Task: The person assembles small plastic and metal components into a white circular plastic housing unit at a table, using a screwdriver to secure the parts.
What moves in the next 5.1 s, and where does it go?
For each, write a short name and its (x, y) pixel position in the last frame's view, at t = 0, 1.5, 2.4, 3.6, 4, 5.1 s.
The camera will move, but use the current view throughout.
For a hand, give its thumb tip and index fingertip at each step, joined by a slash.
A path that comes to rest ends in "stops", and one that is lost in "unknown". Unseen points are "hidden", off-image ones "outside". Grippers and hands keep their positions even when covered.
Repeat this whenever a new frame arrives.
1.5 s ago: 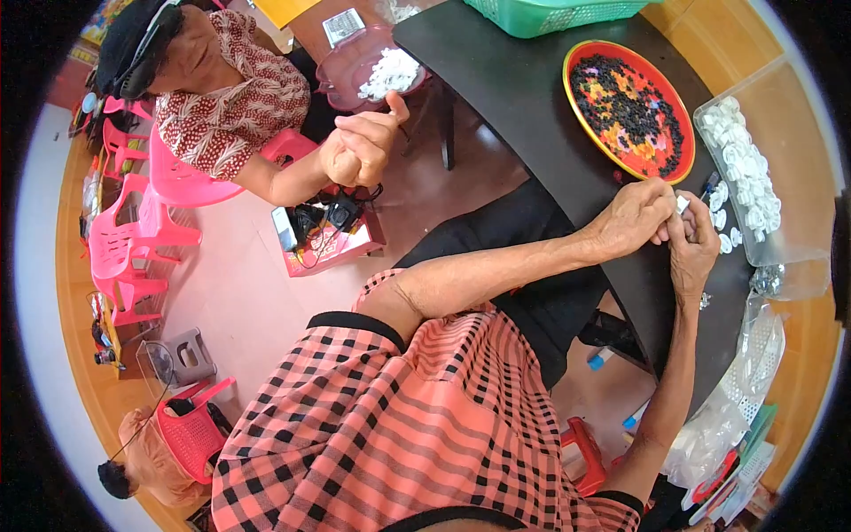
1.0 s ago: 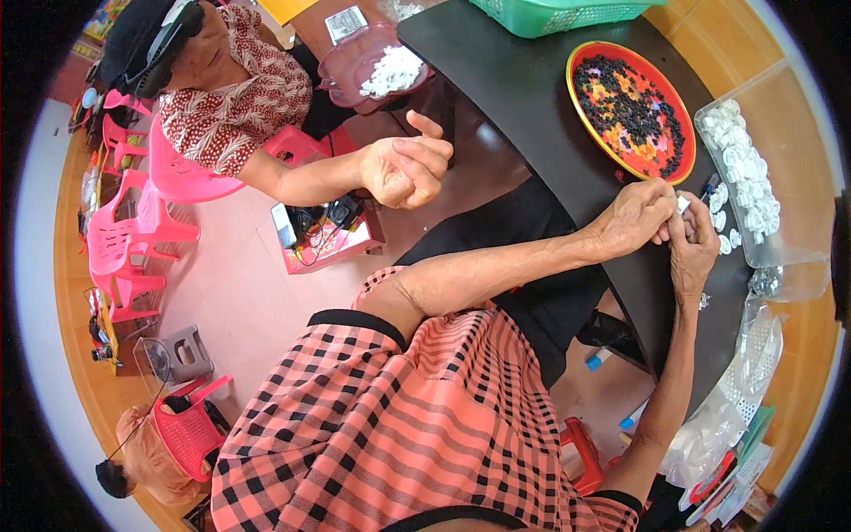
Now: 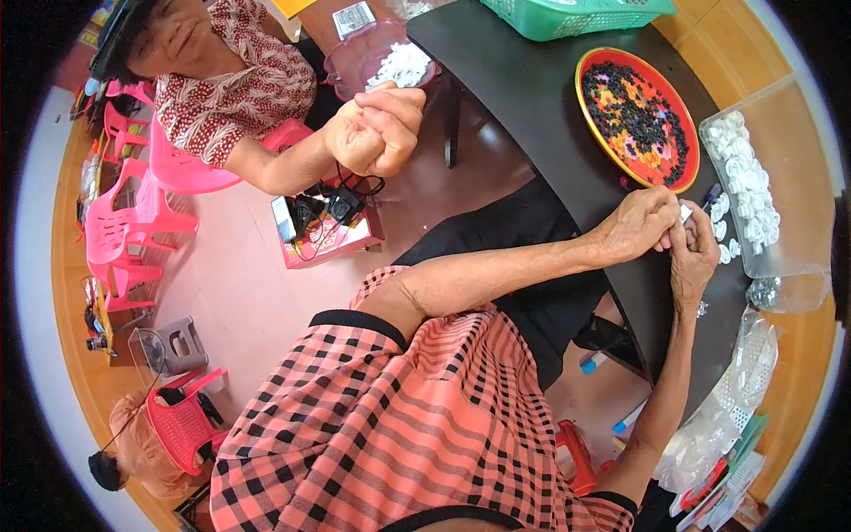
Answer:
white round plastic housing: (683, 213) (672, 226) (669, 239) outside hidden hidden
white round plastic housing: (717, 211) (717, 211) (717, 211) (717, 211) (717, 211) (664, 233)
left hand: (673, 208)/(670, 226) (671, 205)/(676, 221) (672, 217)/(676, 234) outside (656, 259)/(662, 254) (669, 213)/(675, 224)
right hand: (675, 219)/(682, 205) (677, 235)/(687, 216) (676, 239)/(671, 243) (680, 233)/(672, 236) (715, 234)/(712, 230) (686, 232)/(680, 235)

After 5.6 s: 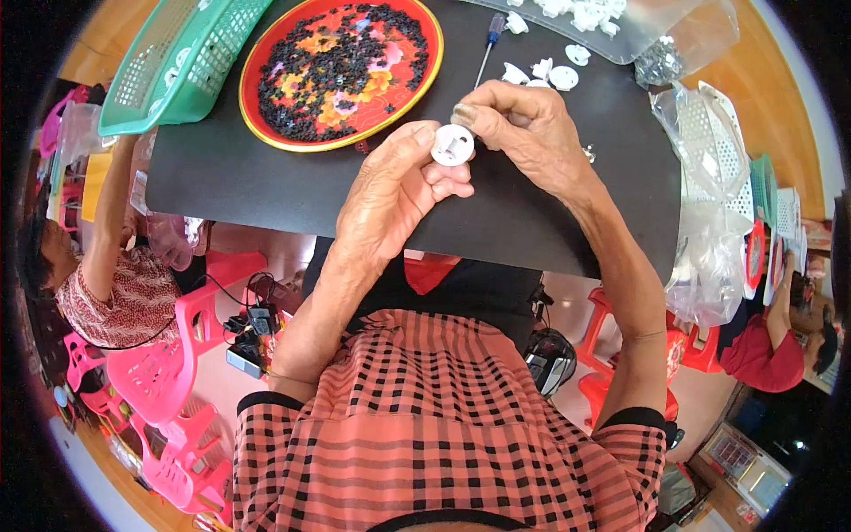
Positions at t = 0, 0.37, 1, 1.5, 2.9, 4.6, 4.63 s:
small metal contact piece: hidden hidden hidden (549, 142) (464, 148) (451, 159) (452, 156)
right hand: (461, 119)/(459, 124) (463, 123)/(458, 126) (465, 115)/(460, 117) (603, 131)/(600, 126) (486, 154)/(478, 140) (467, 151)/(464, 139) (465, 151)/(461, 139)

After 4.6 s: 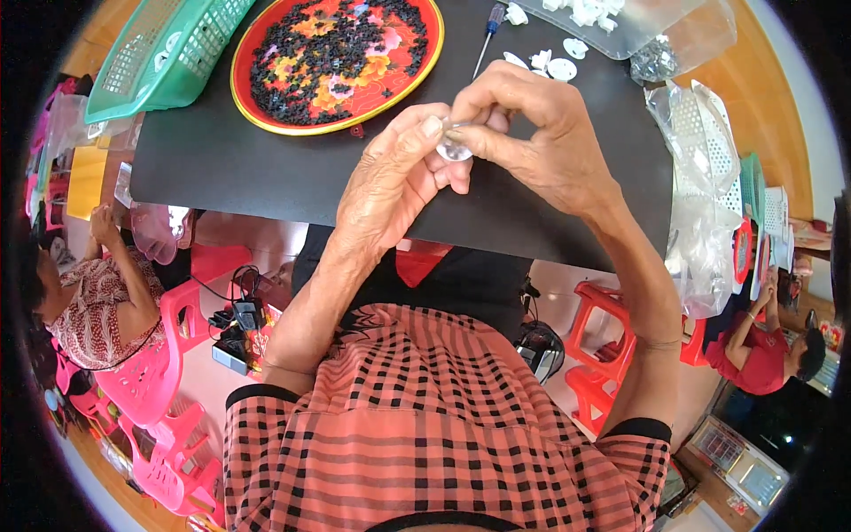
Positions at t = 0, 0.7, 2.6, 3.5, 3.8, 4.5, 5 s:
white round plastic housing: (455, 144) (450, 132) (445, 140) (447, 131) (444, 127) (450, 137) (453, 142)
small metal contact piece: (453, 142) (453, 133) (445, 139) (448, 133) (441, 128) (443, 145) (451, 143)
left hand: (427, 121)/(453, 117) (420, 118)/(444, 111) (411, 106)/(457, 115) (413, 111)/(450, 113) (410, 109)/(439, 105) (415, 106)/(452, 115) (421, 106)/(463, 118)
right hand: (466, 138)/(463, 125) (469, 143)/(466, 128) (451, 128)/(445, 121) (472, 138)/(470, 122) (459, 150)/(455, 132) (461, 153)/(453, 128) (469, 149)/(457, 124)

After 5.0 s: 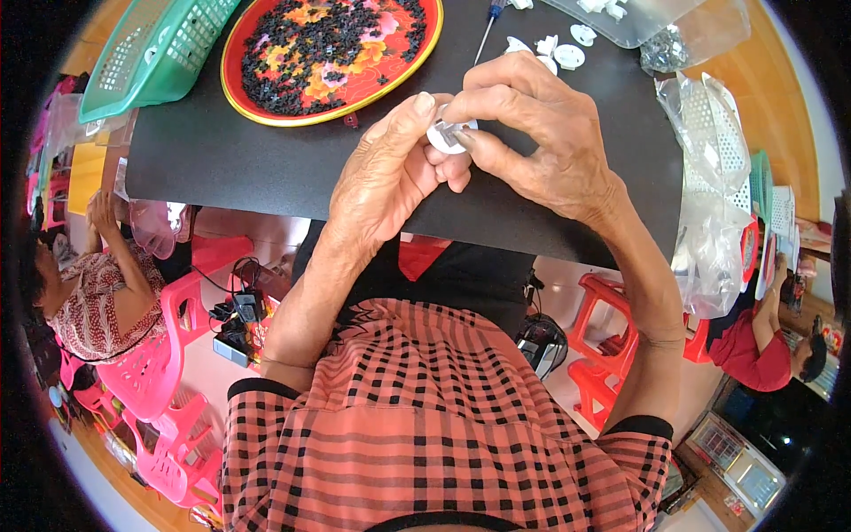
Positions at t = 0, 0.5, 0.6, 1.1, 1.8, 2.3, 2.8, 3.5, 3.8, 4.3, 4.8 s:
white round plastic housing: (451, 132) (453, 128) (452, 128) (450, 123) (445, 122) (450, 125) (451, 124) (454, 124) (457, 127) (470, 135) (479, 140)
left hand: (416, 94)/(462, 107) (419, 98)/(458, 106) (419, 99)/(456, 105) (420, 101)/(450, 100) (410, 95)/(448, 100) (414, 98)/(453, 103) (418, 103)/(450, 101) (429, 104)/(455, 105) (427, 104)/(461, 107) (441, 112)/(479, 120) (451, 115)/(487, 123)
right hand: (468, 139)/(454, 112) (474, 136)/(465, 116) (475, 136)/(466, 116) (472, 129)/(466, 109) (459, 146)/(448, 119) (484, 129)/(475, 100) (462, 138)/(458, 115) (465, 142)/(460, 115) (469, 121)/(457, 101) (361, 64)/(353, 63) (364, 74)/(350, 68)

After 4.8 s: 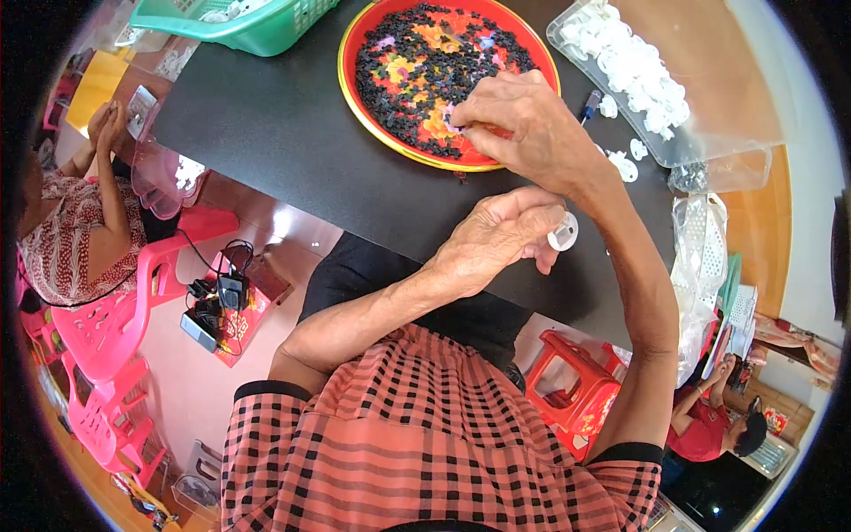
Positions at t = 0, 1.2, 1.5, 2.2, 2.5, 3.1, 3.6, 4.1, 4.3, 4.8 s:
white round plastic housing: (562, 231) (562, 231) (561, 230) (554, 223) (548, 220) (544, 218) (547, 220) (547, 223) (547, 223) (530, 222)
small metal contact piece: hidden hidden hidden (550, 224) (545, 222) (541, 219) (544, 221) (543, 224) (545, 225) (529, 224)
small black plastic piece: hidden hidden (481, 115) (539, 128) (563, 159) (586, 195) (580, 187) (579, 186) (576, 191) (557, 256)
left hand: (555, 208)/(566, 216) (550, 214)/(566, 217) (550, 210)/(565, 215) (541, 201)/(555, 201) (538, 196)/(550, 199) (537, 195)/(545, 195) (538, 196)/(547, 196) (540, 197)/(547, 198) (541, 198)/(549, 200) (521, 195)/(535, 201)
right hand: (478, 129)/(468, 117) (480, 121)/(471, 119) (496, 117)/(483, 114) (547, 134)/(530, 118) (568, 167)/(559, 149) (588, 203)/(587, 192) (590, 193)/(577, 178) (588, 190)/(580, 181) (584, 195)/(575, 186) (605, 179)/(592, 170)

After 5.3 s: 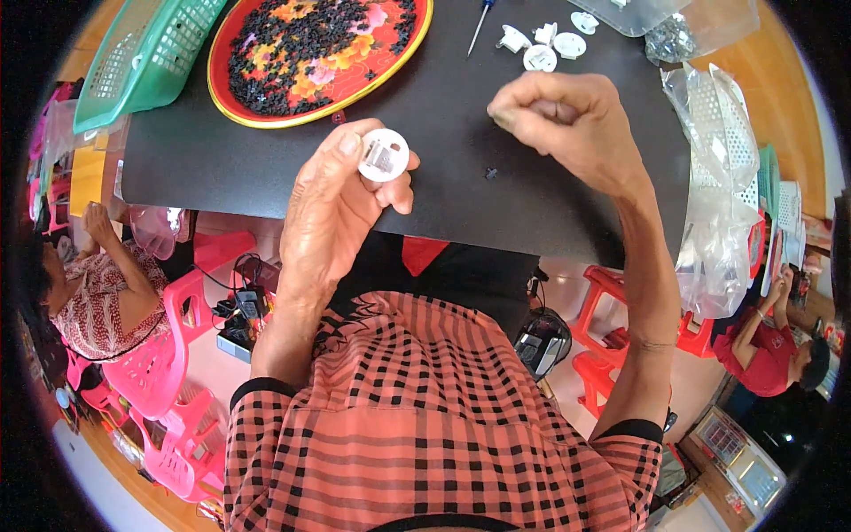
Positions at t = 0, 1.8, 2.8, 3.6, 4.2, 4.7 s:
white round plastic housing: (382, 154) hidden (393, 165) (394, 164) (421, 153) (431, 134)
small metal contact piece: (380, 157) hidden (389, 168) (390, 166) (418, 156) (429, 137)
small black plastic piece: (491, 173) (494, 168) (487, 159) (485, 142) (445, 93) (453, 91)
right hand: (508, 119)/(503, 117) (510, 174)/(498, 158) (502, 165)/(490, 146) (502, 152)/(493, 138) (461, 93)/(448, 83) (468, 90)/(457, 85)

